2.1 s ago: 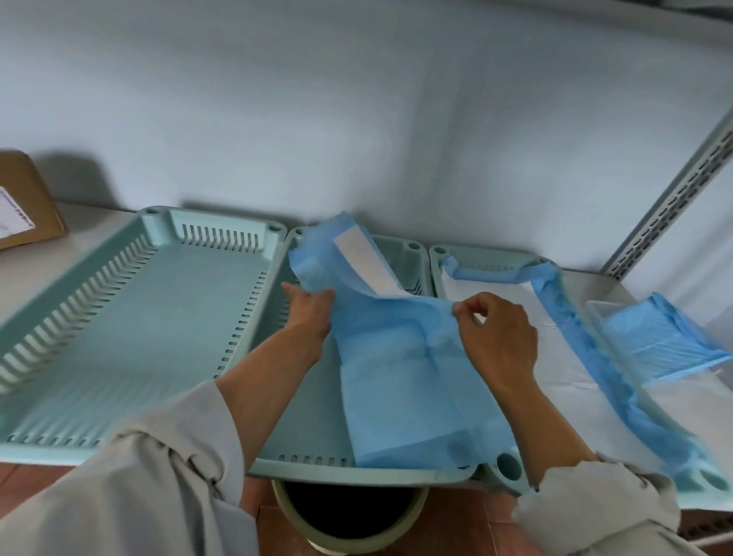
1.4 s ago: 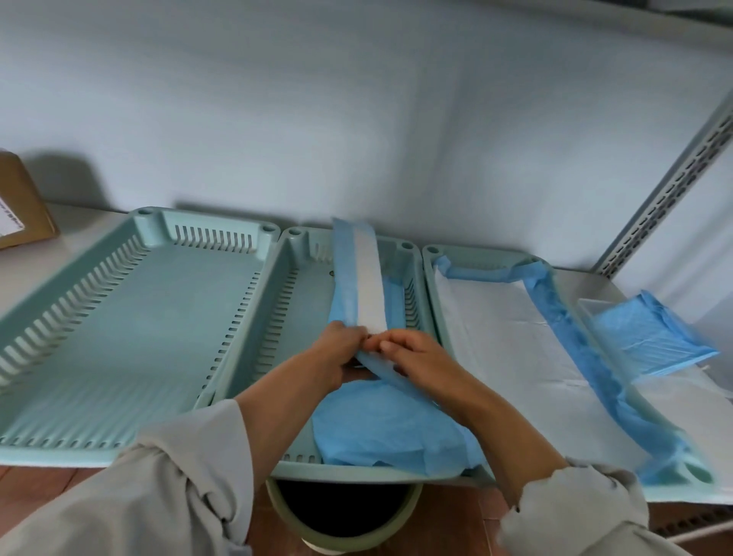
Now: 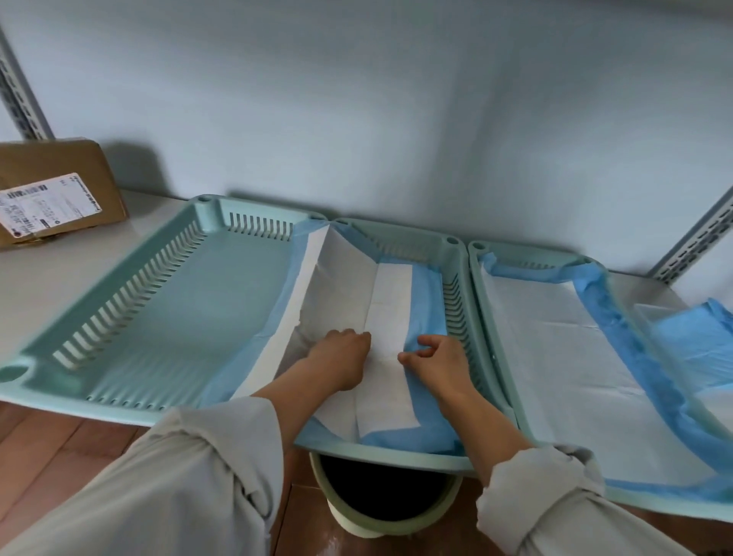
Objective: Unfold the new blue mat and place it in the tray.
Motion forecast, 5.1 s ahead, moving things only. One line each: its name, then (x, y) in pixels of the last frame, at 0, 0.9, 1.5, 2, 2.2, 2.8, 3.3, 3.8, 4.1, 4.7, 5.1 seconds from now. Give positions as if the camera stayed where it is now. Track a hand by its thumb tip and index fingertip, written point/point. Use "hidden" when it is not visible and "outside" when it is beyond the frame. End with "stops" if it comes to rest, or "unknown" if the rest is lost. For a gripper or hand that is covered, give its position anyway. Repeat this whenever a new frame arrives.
blue and white absorbent mat: (361, 338) (445, 343) (416, 339) (405, 344) (403, 342) (405, 323) (480, 309) (476, 345) (455, 198) (400, 306) (403, 301)
left hand: (354, 359)/(362, 335) (472, 390)/(457, 337) (458, 371)/(463, 348) (396, 334)/(401, 325) (393, 321)/(396, 308) (456, 334)/(444, 375) (438, 326)/(407, 344) (396, 234)/(397, 237) (367, 109)/(367, 122) (381, 320)/(386, 249) (389, 316)/(412, 302)
right hand: (399, 354)/(419, 343) (648, 334)/(615, 305) (487, 373)/(490, 337) (436, 313)/(429, 301) (426, 301)/(423, 298) (458, 244)/(460, 245) (542, 165)/(536, 164) (567, 211)/(555, 219) (576, 149)/(581, 155) (431, 349)/(436, 359) (455, 333)/(453, 306)

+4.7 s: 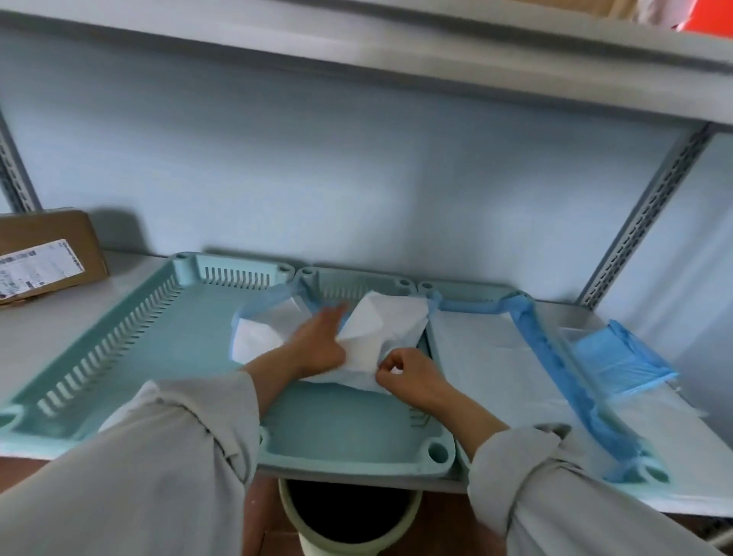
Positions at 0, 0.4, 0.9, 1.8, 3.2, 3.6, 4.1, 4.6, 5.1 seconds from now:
blue and white absorbent mat: (349, 338) (355, 335) (335, 328) (390, 386) (367, 396) (351, 391) (369, 355) (382, 375) (383, 383)
left hand: (335, 351)/(337, 292) (343, 348)/(363, 336) (337, 348)/(364, 332) (332, 422)/(350, 362) (290, 327)/(287, 306) (290, 352)/(271, 337) (268, 257)/(253, 243) (324, 386)/(312, 387) (314, 358)/(310, 350)
right hand: (377, 373)/(380, 381) (400, 359)/(399, 337) (350, 347)/(346, 344) (440, 328)/(445, 337) (399, 348)/(405, 333) (387, 358)/(393, 347) (419, 311)/(428, 316) (424, 344)/(441, 345) (424, 381)/(437, 363)

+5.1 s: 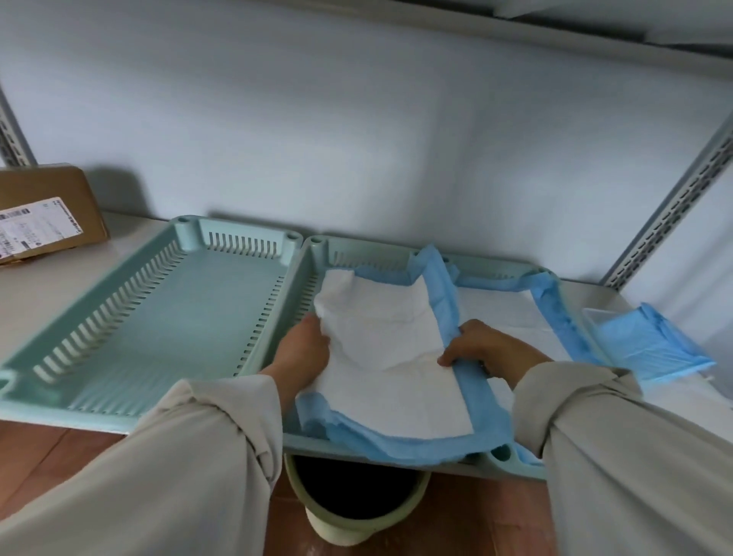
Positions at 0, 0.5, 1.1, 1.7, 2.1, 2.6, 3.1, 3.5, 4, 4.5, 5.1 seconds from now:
blue and white absorbent mat: (395, 361) (373, 346) (366, 346) (365, 351) (362, 348) (365, 349) (367, 354) (361, 352) (355, 358) stops
left hand: (323, 332)/(318, 324) (296, 348)/(316, 326) (312, 416)/(321, 365) (313, 394)/(314, 376) (328, 416)/(314, 349) (336, 367)/(320, 337) (340, 314)/(321, 296) (323, 271)/(331, 249) (335, 266)/(340, 261) (339, 266)/(337, 247) (336, 268)/(328, 265)
right hand: (439, 361)/(454, 342) (428, 352)/(447, 340) (427, 352)/(434, 305) (426, 361)/(415, 327) (366, 445)/(392, 361) (357, 373)/(378, 341) (368, 320)/(389, 301) (361, 314)/(369, 295) (339, 309)/(344, 289) stops

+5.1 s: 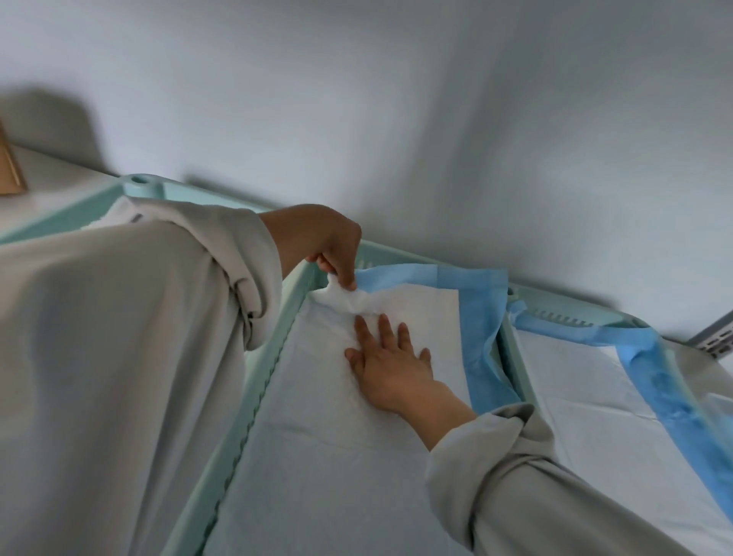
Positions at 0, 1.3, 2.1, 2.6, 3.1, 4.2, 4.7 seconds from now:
blue and white absorbent mat: (361, 430) (385, 420) (380, 427) (387, 429) (384, 463) (387, 441) (388, 435)
left hand: (355, 285)/(344, 278) (377, 344)/(360, 288) (373, 382)/(342, 315) outside/(332, 401) outside/(299, 500) outside/(344, 416) outside/(366, 436)
right hand: (350, 347)/(360, 314) (409, 326)/(432, 303) (401, 377)/(429, 347) (413, 510)/(429, 416) outside outside/(443, 456) outside/(426, 474)

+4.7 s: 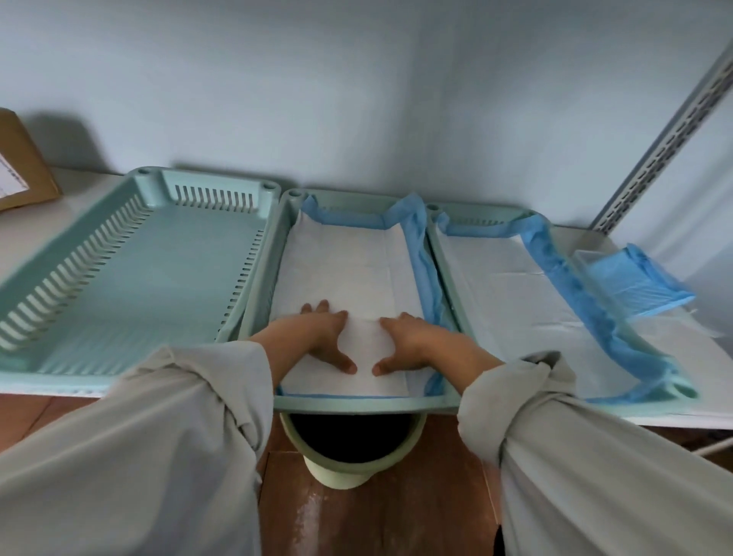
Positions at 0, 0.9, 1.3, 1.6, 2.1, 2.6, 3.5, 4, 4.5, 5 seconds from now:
blue and white absorbent mat: (353, 298) (388, 272) stops
blue and white absorbent mat: (639, 282) (639, 282) (639, 282) (639, 282) (639, 282) (639, 282) (573, 219) (438, 209) (405, 239) (387, 239)
left hand: (355, 369)/(342, 307) (471, 298)/(466, 263) (516, 313)/(525, 293) (516, 317)/(524, 298) (546, 323)/(553, 292) (541, 328)/(554, 295) (517, 296)/(514, 267) (404, 270)/(398, 231) (405, 287)/(363, 215) (368, 237)/(383, 251)
right hand: (369, 371)/(382, 320) (491, 303)/(493, 289) (537, 346)/(533, 327) (537, 357)/(530, 329) (596, 295)/(586, 280) (645, 292)/(678, 263) (632, 230)/(630, 220) (488, 212)/(485, 206) (417, 258)/(428, 239) (371, 267)/(387, 228)

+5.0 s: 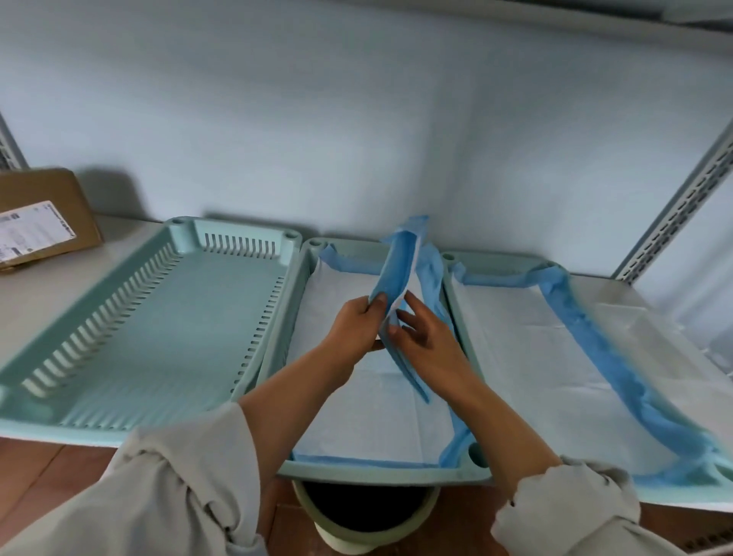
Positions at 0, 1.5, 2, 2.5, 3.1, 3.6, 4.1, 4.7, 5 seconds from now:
blue and white absorbent mat: (401, 292) (393, 305) (396, 388) (367, 312) (362, 317) (367, 332) (388, 342) (387, 344) (358, 328)
left hand: (382, 294)/(397, 307) (339, 302)/(348, 299) (382, 357)/(383, 351) (416, 339)/(383, 327) (356, 325)/(382, 325) (323, 325)/(328, 300) (339, 356)/(322, 327) (354, 313)/(334, 301) (241, 284)/(255, 237)
right hand: (385, 324)/(401, 284) (431, 317)/(431, 331) (395, 376)/(390, 329) (410, 333)/(411, 310) (388, 340)/(380, 341) (426, 334)/(426, 325) (347, 387)/(359, 351) (359, 366)/(361, 335) (359, 363)/(353, 332)

